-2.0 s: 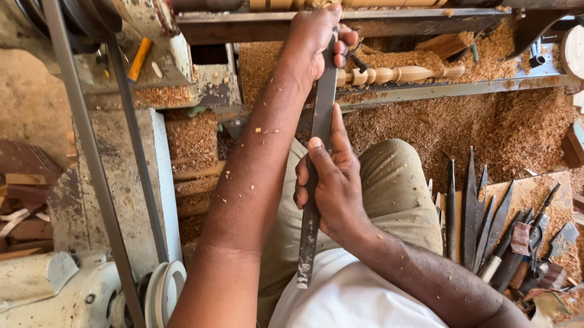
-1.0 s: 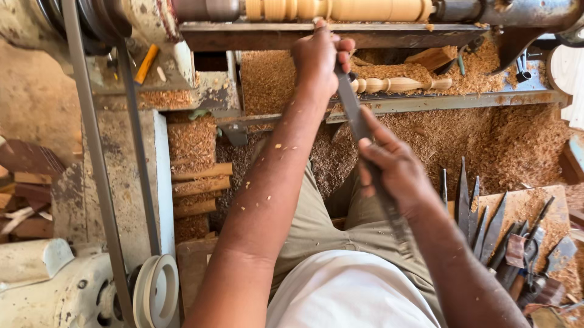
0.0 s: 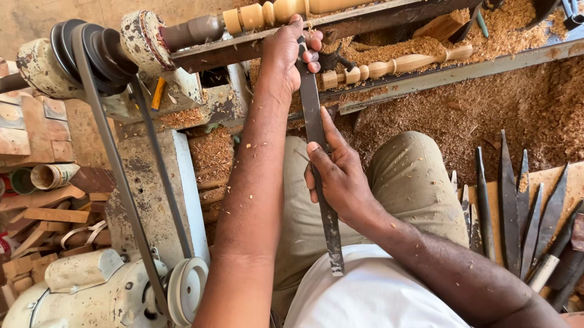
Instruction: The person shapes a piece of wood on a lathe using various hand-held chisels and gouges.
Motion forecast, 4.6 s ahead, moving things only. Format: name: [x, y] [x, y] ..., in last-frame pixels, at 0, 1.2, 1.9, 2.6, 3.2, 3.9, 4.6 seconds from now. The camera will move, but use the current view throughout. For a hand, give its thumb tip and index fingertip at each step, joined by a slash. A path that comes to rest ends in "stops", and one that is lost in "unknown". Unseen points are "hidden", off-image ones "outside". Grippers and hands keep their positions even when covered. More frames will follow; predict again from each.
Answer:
long flat dark steel chisel: [318, 150] [337, 144] [333, 147] [321, 148] [377, 107] [384, 89] [525, 191]
left hand: [298, 15]/[312, 27] [300, 15]/[312, 23] [297, 18]/[315, 28] [299, 17]/[316, 31] [294, 20]/[314, 29] [287, 21]/[314, 33] [346, 59]/[344, 57]
right hand: [309, 146]/[321, 106] [331, 143]/[338, 104] [322, 143]/[330, 103] [302, 146]/[318, 107] [373, 109]/[356, 81] [392, 106]/[372, 75] [525, 205]/[522, 202]

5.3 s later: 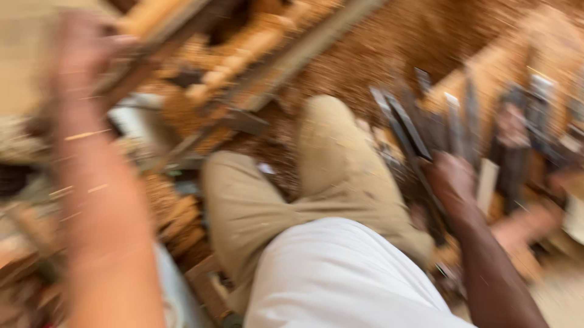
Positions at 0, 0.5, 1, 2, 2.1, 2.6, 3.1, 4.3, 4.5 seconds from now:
long flat dark steel chisel: [427, 162] [434, 156] [428, 148] [328, 134] [313, 122] [290, 109] [252, 124] [299, 88] [298, 85]
left hand: [140, 46]/[128, 56] [189, 26]/[181, 26] unknown
right hand: [420, 162]/[434, 165] [429, 160]/[438, 162] [415, 138]/[415, 132] [314, 137]/[316, 98] [315, 142]/[312, 93] [276, 120]/[266, 83] [240, 143]/[246, 102] [290, 95]/[276, 64] [291, 91]/[277, 61]

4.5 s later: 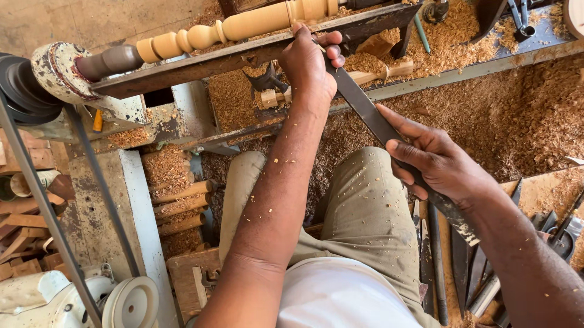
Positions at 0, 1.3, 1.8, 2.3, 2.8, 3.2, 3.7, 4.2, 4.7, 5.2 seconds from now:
long flat dark steel chisel: [387, 136] [322, 160] [367, 152] [397, 125] [394, 132] [359, 144] [338, 149] [380, 139] [346, 147] [370, 141]
left hand: [298, 22]/[314, 32] [310, 24]/[317, 26] [306, 26]/[318, 26] [301, 28]/[315, 29] [302, 27]/[317, 29] [308, 25]/[318, 31] [321, 22]/[333, 35] [314, 24]/[327, 28] [326, 26]/[335, 30] [320, 25]/[332, 32]
right hand: [389, 146]/[379, 109] [318, 177]/[332, 135] [365, 163]/[363, 120] [402, 135]/[387, 99] [396, 140]/[383, 102] [361, 164]/[361, 123] [333, 172]/[347, 134] [380, 153]/[378, 116] [341, 168]/[354, 128] [366, 158]/[369, 121]

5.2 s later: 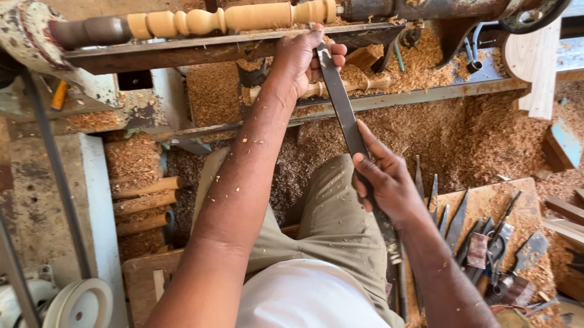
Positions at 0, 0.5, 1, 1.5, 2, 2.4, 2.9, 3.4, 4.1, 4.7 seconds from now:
long flat dark steel chisel: [356, 144] [354, 143] [330, 150] [363, 140] [379, 130] [382, 120] [334, 145] [359, 135] [356, 138] [350, 146]
left hand: [317, 27]/[327, 36] [320, 29]/[331, 37] [330, 30]/[336, 36] [324, 28]/[336, 39] [315, 25]/[327, 33] [308, 25]/[327, 36] [319, 29]/[329, 41] [307, 30]/[316, 34] [309, 26]/[326, 39] [312, 30]/[321, 34]
right hand: [356, 159]/[358, 125] [358, 158]/[359, 124] [325, 163]/[341, 130] [366, 154]/[366, 121] [385, 142]/[377, 109] [387, 133]/[378, 101] [333, 161]/[343, 126] [363, 150]/[361, 114] [363, 153]/[360, 117] [350, 155]/[353, 119]

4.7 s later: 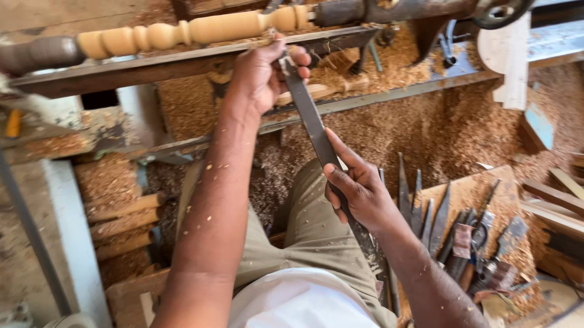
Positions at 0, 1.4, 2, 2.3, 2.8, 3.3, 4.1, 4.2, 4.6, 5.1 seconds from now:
long flat dark steel chisel: [327, 156] [336, 155] [319, 155] [339, 147] [365, 134] [351, 145] [286, 170] [286, 171] [320, 164] [283, 172]
left hand: [281, 38]/[291, 42] [278, 36]/[289, 42] [285, 37]/[299, 48] [279, 36]/[292, 45] [275, 35]/[292, 45] [290, 37]/[306, 48] [263, 38]/[275, 47] stops
right hand: [326, 168]/[327, 130] [342, 167]/[339, 127] [321, 175]/[325, 137] [343, 164]/[340, 126] [368, 145]/[354, 111] [359, 161]/[354, 126] [277, 189]/[292, 149] [278, 192]/[293, 151] [317, 183]/[319, 140] [275, 196]/[291, 153]

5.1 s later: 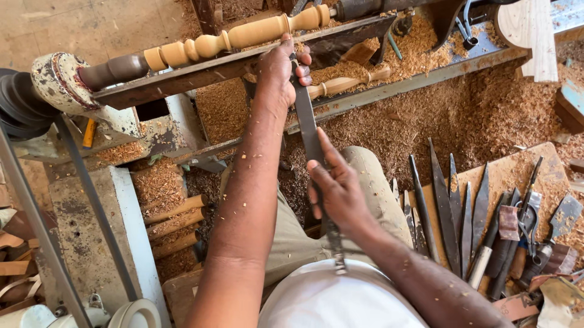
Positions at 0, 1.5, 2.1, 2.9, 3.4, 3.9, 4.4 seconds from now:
long flat dark steel chisel: [314, 153] [324, 145] [296, 153] [347, 138] [321, 146] [294, 154] [293, 154]
right hand: [311, 167]/[321, 131] [321, 160]/[327, 124] [285, 165]/[302, 132] [344, 146]/[339, 115] [316, 158]/[323, 123] [279, 164]/[298, 131] [275, 164]/[295, 130]

